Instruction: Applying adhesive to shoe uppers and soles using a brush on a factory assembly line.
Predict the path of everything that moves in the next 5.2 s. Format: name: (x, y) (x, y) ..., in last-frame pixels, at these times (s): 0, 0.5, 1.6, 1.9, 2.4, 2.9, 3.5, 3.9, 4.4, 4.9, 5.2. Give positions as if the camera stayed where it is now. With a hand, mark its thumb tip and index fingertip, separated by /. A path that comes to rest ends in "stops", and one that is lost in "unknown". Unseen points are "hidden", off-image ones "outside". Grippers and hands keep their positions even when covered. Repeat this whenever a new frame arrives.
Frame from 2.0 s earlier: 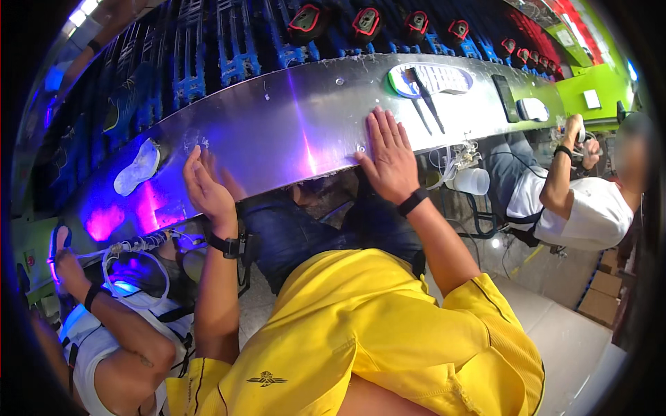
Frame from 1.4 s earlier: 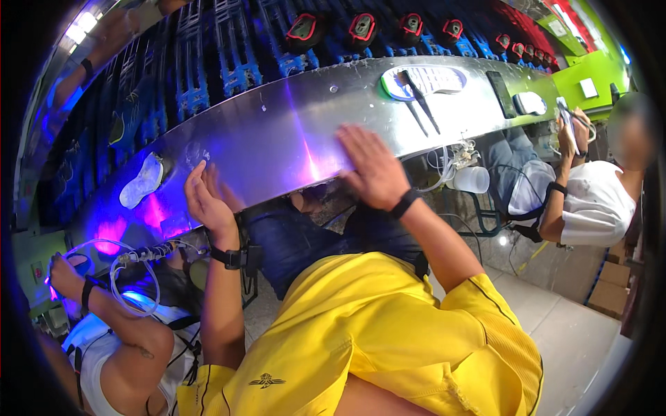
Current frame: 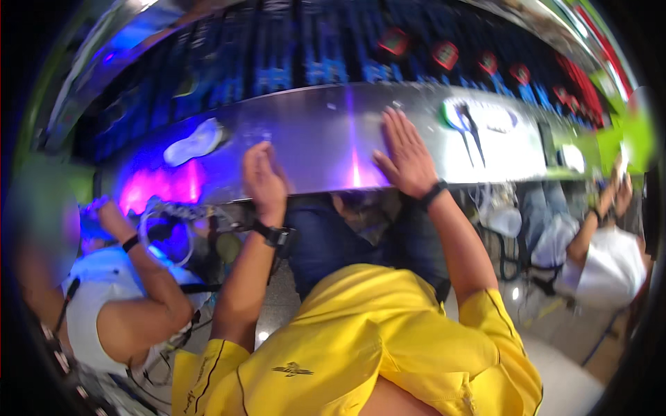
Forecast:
left hand: (258, 152)/(265, 146) (254, 155)/(263, 146) (250, 157)/(257, 147) (383, 212)/(387, 175) (447, 200)/(448, 202) (469, 187)/(462, 196) (464, 192)/(460, 193) (461, 200)/(454, 206) (442, 198)/(442, 208) (415, 201)/(418, 213) (427, 231)/(418, 231)
right hand: (373, 154)/(387, 115) (369, 181)/(383, 141) (452, 193)/(384, 158) (536, 193)/(462, 136) (543, 225)/(474, 140) (553, 204)/(492, 126) (545, 197)/(480, 119) (546, 210)/(481, 128) (536, 201)/(474, 133) (538, 180)/(520, 142) (490, 167)/(503, 151)

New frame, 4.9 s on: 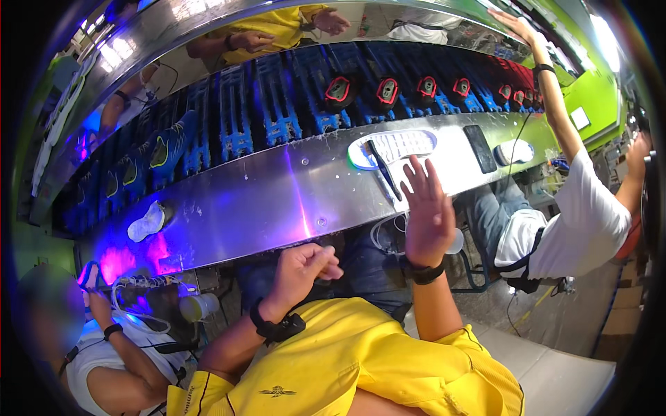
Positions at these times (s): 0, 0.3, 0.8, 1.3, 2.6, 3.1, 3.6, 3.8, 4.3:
black glue brush with feed tube: (383, 168) (383, 168) (383, 168) (386, 170) (316, 196) (362, 219) (364, 226) (364, 233) (362, 226)
left hand: (323, 247)/(334, 257) (346, 271)/(338, 272) (330, 265)/(331, 257) (309, 265)/(310, 261) (328, 219)/(339, 218) (327, 253)/(332, 241) (328, 252)/(329, 240) (322, 255)/(323, 243) (319, 253)/(319, 240)
right hand: (447, 194)/(425, 161) (406, 194)/(419, 174) (402, 192)/(418, 180) (393, 195)/(403, 184) (347, 242)/(348, 225) (486, 185)/(421, 136) unknown

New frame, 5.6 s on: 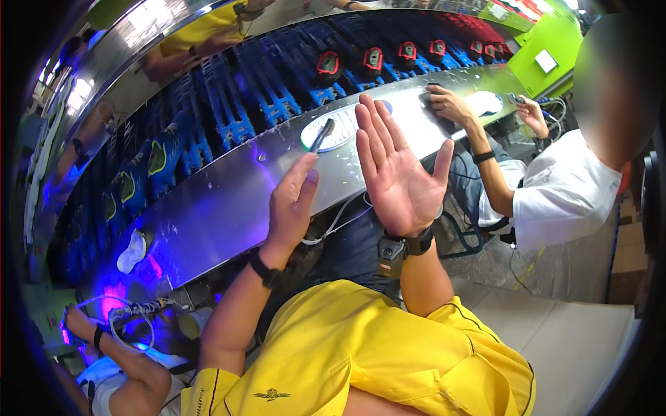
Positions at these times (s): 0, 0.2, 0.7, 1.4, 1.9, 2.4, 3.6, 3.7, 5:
black glue brush with feed tube: (318, 141) (288, 150) stops
left hand: (313, 173)/(310, 156) (302, 184)/(332, 167) (298, 193)/(313, 194) (284, 192)/(305, 201) (296, 227)/(303, 212) (284, 226)/(294, 211) (299, 254)/(306, 231) (312, 248)/(316, 227) (352, 272)/(336, 205)

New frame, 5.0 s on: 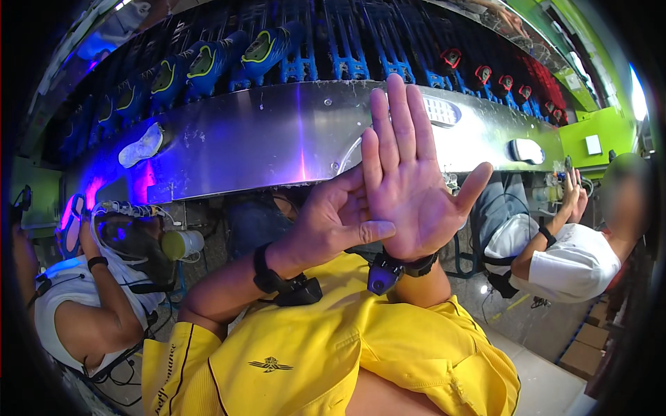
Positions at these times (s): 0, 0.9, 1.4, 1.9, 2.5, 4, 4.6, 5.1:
left hand: (388, 230)/(390, 165) (380, 209)/(384, 176) (382, 201)/(380, 190) (402, 210)/(388, 187) (378, 215)/(394, 183) (346, 206)/(374, 181) (275, 152)/(287, 167) (309, 59)/(313, 54)

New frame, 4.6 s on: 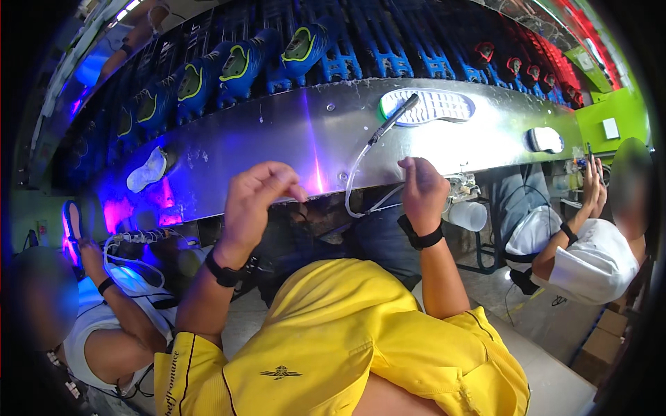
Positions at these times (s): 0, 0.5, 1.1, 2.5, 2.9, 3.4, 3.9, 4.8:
black glue brush with feed tube: (394, 116) (394, 116) (387, 118) (355, 155) (320, 160) (315, 188) (313, 166) (310, 210)
blue shoe upper with lime collar: (304, 50) (304, 50) (293, 63) (262, 183) (270, 209) (270, 214) stops
left hand: (282, 170)/(296, 184) (309, 61)/(313, 55) (317, 43)/(302, 30) (283, 201)/(253, 156) (283, 224)/(255, 194) (285, 226)/(257, 206) (286, 233)/(263, 219) (284, 227)/(255, 211)
right hand: (413, 171)/(405, 154) (391, 156)/(392, 159) (363, 142)/(382, 143) (368, 175)/(361, 175) (332, 178)/(325, 176) (328, 199)/(323, 199) (326, 178)/(327, 176) (328, 222)/(322, 220)

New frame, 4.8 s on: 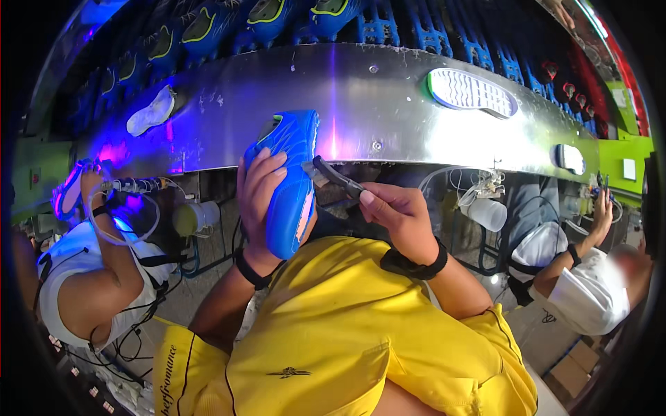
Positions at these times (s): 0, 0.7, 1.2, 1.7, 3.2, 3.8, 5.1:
black glue brush with feed tube: (338, 179) (359, 195) (402, 156) (373, 96) (400, 143) (405, 165) (479, 112)
blue shoe upper with lime collar: (289, 181) (305, 167) (341, 130) (313, 86) (322, 153) (328, 148) (351, 135)
left hand: (308, 193)/(281, 170) (329, 185)/(307, 135) (334, 147)/(328, 84) (322, 119)/(309, 65) (319, 184)/(297, 79) (313, 157)/(301, 68) (294, 118)/(344, 143)
right hand: (360, 195)/(351, 192) (381, 216)/(372, 201) (432, 182)/(432, 159) (394, 118)/(388, 99) (428, 164)/(424, 146) (439, 183)/(433, 166) (519, 130)/(518, 107)

